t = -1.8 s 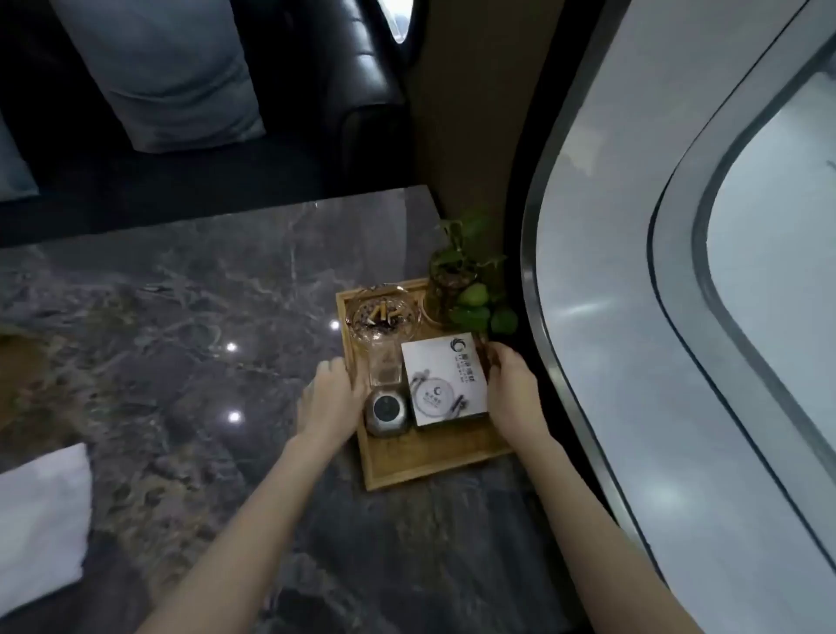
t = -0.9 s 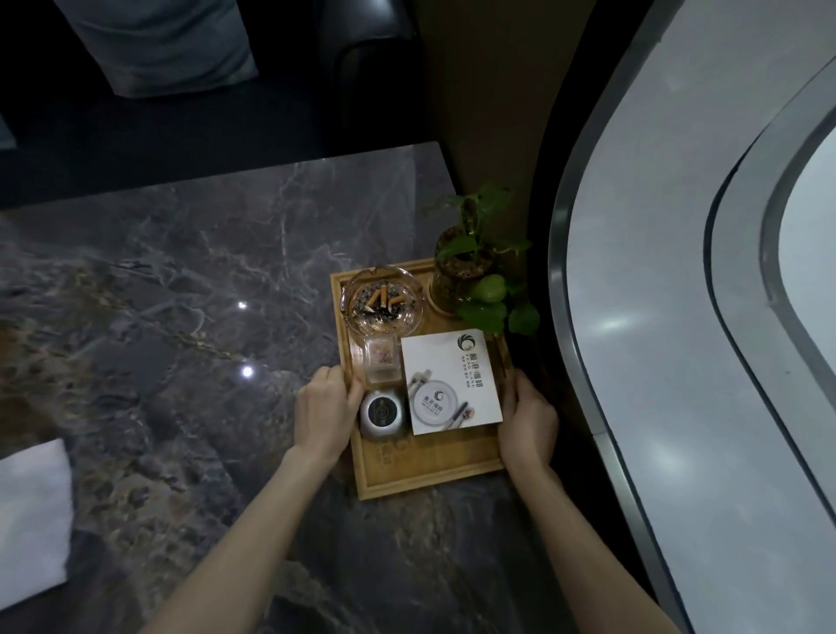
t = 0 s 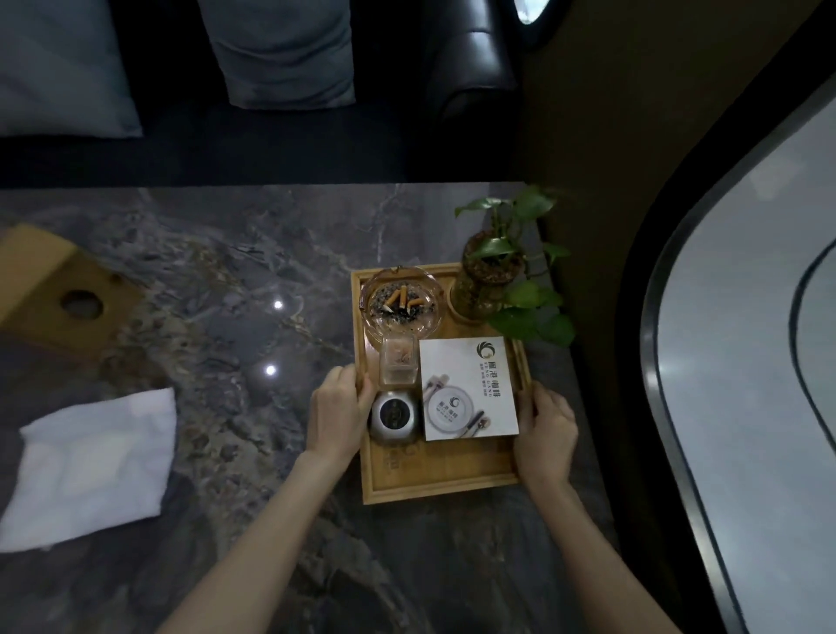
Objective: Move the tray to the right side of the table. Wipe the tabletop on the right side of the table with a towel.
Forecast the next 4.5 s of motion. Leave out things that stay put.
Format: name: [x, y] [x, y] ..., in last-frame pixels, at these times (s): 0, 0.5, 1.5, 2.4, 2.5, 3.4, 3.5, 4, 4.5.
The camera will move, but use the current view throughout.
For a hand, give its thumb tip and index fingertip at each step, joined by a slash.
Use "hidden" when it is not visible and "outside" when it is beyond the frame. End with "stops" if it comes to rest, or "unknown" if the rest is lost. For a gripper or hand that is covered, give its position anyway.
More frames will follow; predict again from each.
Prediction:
wooden tray with plant and table items: [439, 379] [321, 403] [290, 410] stops
white towel: [91, 467] [91, 467] [91, 467] [141, 451] [151, 451] [166, 446] [162, 445] [249, 397] [483, 424]
left hand: [366, 373]/[365, 391] [238, 411]/[231, 426] [220, 397]/[213, 417] [52, 464]/[54, 443] [44, 480]/[18, 452] [32, 496]/[38, 479] [27, 490]/[36, 473] [111, 439]/[114, 407] [419, 451]/[439, 449]
right hand: [528, 398]/[529, 385] [406, 410]/[408, 402] [374, 430]/[389, 417] [104, 413]/[114, 406] [111, 417]/[114, 395] [129, 437]/[142, 435] [123, 438]/[125, 444] [202, 394]/[219, 393] [502, 417]/[471, 398]

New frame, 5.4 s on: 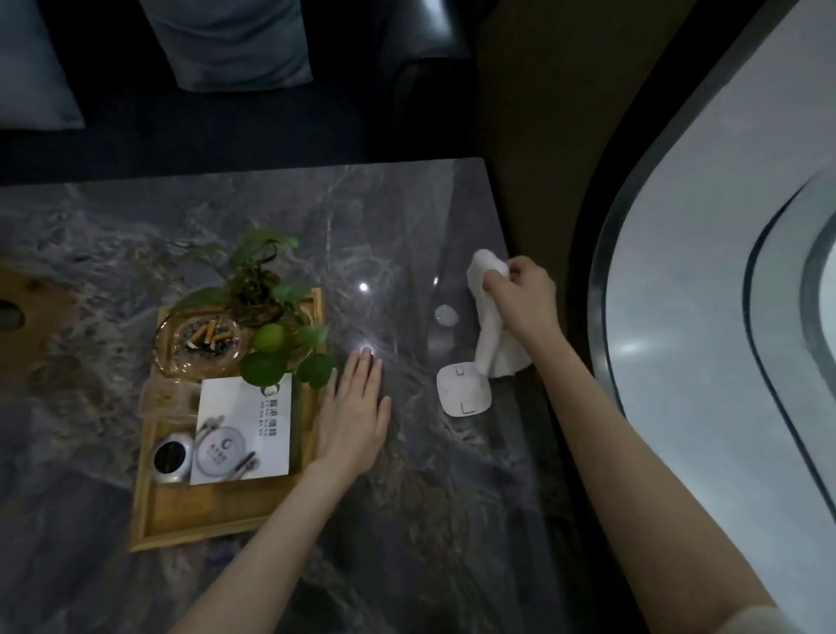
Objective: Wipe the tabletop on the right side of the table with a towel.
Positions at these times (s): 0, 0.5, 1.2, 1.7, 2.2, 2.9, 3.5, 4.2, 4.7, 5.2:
white towel: [496, 318] [453, 319] [458, 295] [417, 344] [457, 298] [402, 337] [429, 420] [324, 450] [70, 506] [13, 481]
left hand: [388, 388]/[376, 351] [386, 396]/[375, 364] [383, 394]/[373, 364] [379, 393]/[357, 355] [384, 391]/[363, 351] [390, 393]/[362, 349] [370, 432]/[363, 389] [235, 453]/[282, 421] outside outside
right hand: [488, 269]/[491, 272] [438, 303]/[440, 288] [404, 296]/[433, 256] [370, 366]/[375, 325] [419, 307]/[420, 273] [369, 370]/[359, 336] [390, 441]/[381, 422] [377, 395]/[320, 418] [73, 481]/[101, 457] [21, 470]/[34, 402]

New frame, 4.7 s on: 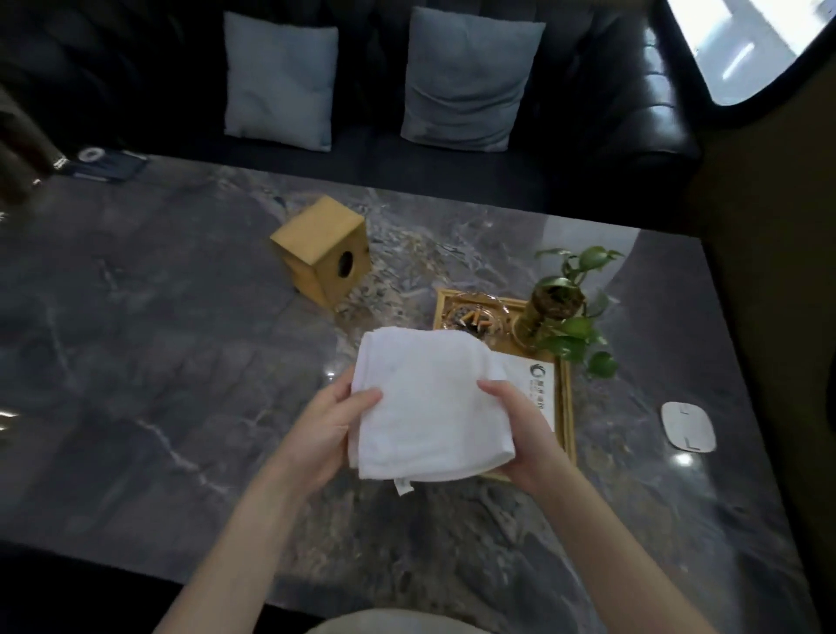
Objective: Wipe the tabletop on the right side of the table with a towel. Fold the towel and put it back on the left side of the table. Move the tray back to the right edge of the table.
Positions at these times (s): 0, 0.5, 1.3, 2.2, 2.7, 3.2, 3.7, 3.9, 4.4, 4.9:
wooden tray with plant and table items: [517, 373] [517, 373] [517, 373] [497, 386] [499, 385] [501, 384] [517, 388] [553, 384] [657, 392] [688, 410]
white towel: [430, 405] [341, 388] [345, 393] [320, 390] stops
left hand: [381, 392]/[395, 366] [294, 361]/[304, 342] [303, 380]/[301, 355] [446, 367]/[435, 371] [443, 370]/[430, 373] [447, 361]/[436, 360] [458, 356]/[453, 365] [491, 353]/[484, 368] [592, 361]/[588, 375] [623, 379]/[617, 394]
right hand: [473, 382]/[464, 376] [371, 373]/[386, 329] [374, 397]/[375, 359] [569, 422]/[578, 416] [568, 419]/[571, 422] [570, 411]/[568, 417] [590, 406]/[583, 425] [626, 405]/[616, 421] [741, 420]/[730, 432] [773, 442]/[757, 447]

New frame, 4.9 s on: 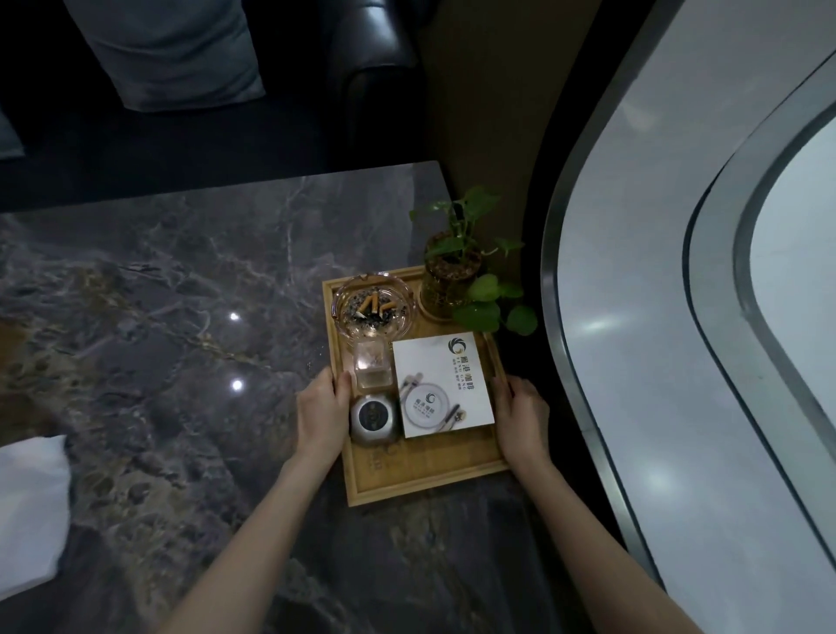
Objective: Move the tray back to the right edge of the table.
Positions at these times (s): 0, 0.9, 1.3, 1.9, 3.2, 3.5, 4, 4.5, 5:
wooden tray with plant and table items: [417, 379] [418, 381] [418, 380] [421, 386] [432, 338] [433, 331] [433, 328] stops
left hand: [344, 371]/[347, 387] [346, 369]/[335, 389] [347, 386]/[344, 395] [381, 529]/[345, 461] [382, 448]/[359, 403] [384, 433]/[365, 392] [385, 433]/[367, 392] [382, 434]/[371, 393] [184, 462]/[204, 456]
right hand: [500, 379]/[496, 384] [503, 390]/[503, 388] [510, 407]/[502, 376] [473, 521]/[496, 461] [473, 458]/[500, 405] [478, 449]/[503, 398] [476, 440]/[500, 392] [462, 434]/[484, 395] [281, 435]/[291, 436]

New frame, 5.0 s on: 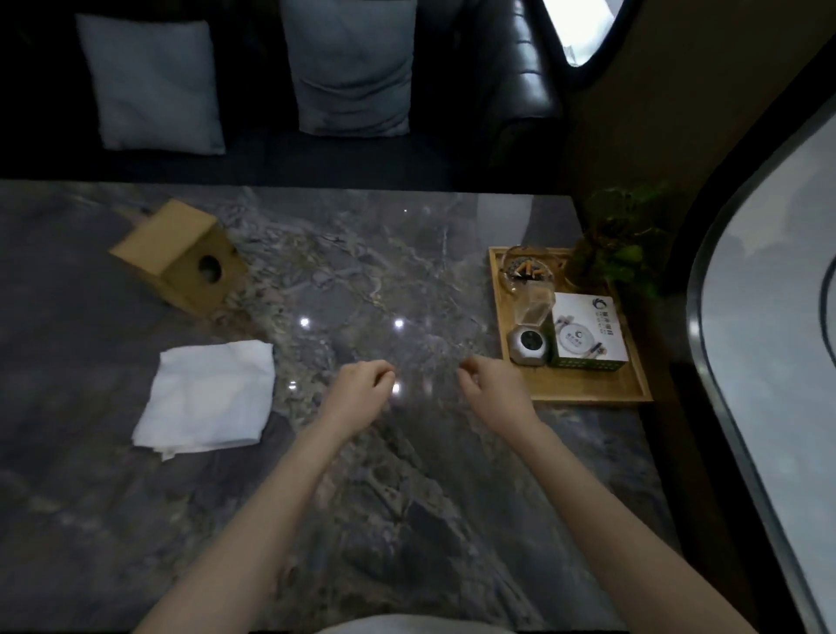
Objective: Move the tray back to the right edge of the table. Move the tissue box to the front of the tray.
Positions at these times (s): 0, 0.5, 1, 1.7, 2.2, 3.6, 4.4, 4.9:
wooden tissue box: [182, 258] [182, 258] [222, 274] [235, 271] [315, 267] [569, 434] [567, 433] [559, 429]
left hand: [389, 370]/[395, 373] [174, 290]/[144, 258] [185, 276]/[102, 240] [183, 274]/[125, 238] [269, 287]/[211, 230] [614, 508]/[557, 416] [610, 519]/[528, 411] [599, 485]/[542, 402]
right hand: [460, 367]/[460, 374] [253, 261]/[263, 235] [193, 216]/[226, 199] [194, 224]/[220, 213] [288, 224]/[308, 214] [647, 451]/[657, 426] [678, 438]/[645, 417] [673, 433]/[628, 440]

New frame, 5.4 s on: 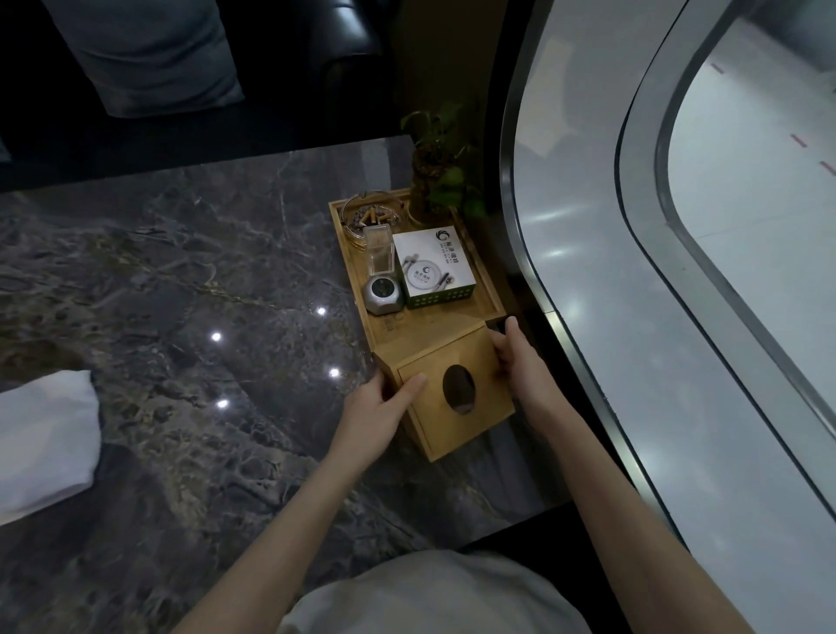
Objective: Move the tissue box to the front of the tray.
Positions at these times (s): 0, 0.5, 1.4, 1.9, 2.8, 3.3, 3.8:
wooden tissue box: [444, 383] [446, 394] [441, 395] [446, 383] [474, 356] stops
left hand: [423, 373]/[412, 363] [414, 371]/[419, 397] [429, 415]/[405, 362] [427, 399]/[417, 348] [463, 370]/[451, 326] [469, 367]/[455, 323] [469, 362]/[458, 321]
right hand: [508, 316]/[461, 330] [489, 326]/[460, 351] [467, 416]/[476, 370] [463, 428]/[470, 383] [498, 390]/[504, 349] [503, 378]/[506, 337] [499, 360]/[500, 329]

